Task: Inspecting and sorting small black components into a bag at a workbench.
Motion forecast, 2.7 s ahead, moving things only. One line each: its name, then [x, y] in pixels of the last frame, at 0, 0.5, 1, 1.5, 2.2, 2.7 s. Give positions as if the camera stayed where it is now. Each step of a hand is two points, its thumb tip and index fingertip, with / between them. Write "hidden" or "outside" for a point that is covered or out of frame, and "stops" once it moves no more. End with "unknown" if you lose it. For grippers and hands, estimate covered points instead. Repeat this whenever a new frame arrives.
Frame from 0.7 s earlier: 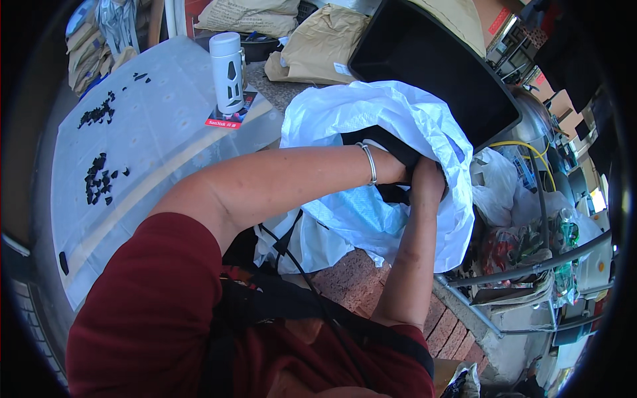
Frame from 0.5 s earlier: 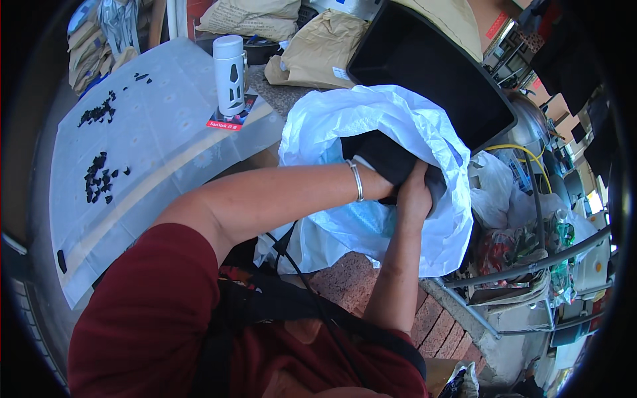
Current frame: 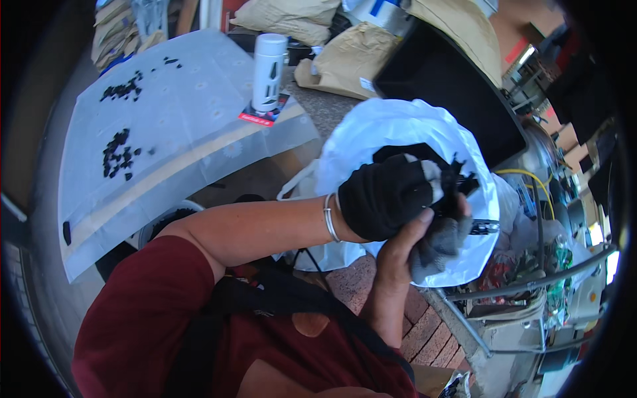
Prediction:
handful of long black plastic parts: [457, 187] [189, 83] [171, 117] stops
left hand: [422, 206]/[433, 187] [196, 113]/[186, 98] [162, 111]/[158, 112] [157, 135]/[153, 137] [148, 120]/[145, 118] [149, 132]/[161, 138]
right hand: [426, 208]/[451, 194] [183, 96]/[188, 86] [287, 142]/[285, 146] [240, 199]/[247, 193] [189, 125]/[190, 117] [163, 152]/[160, 143]

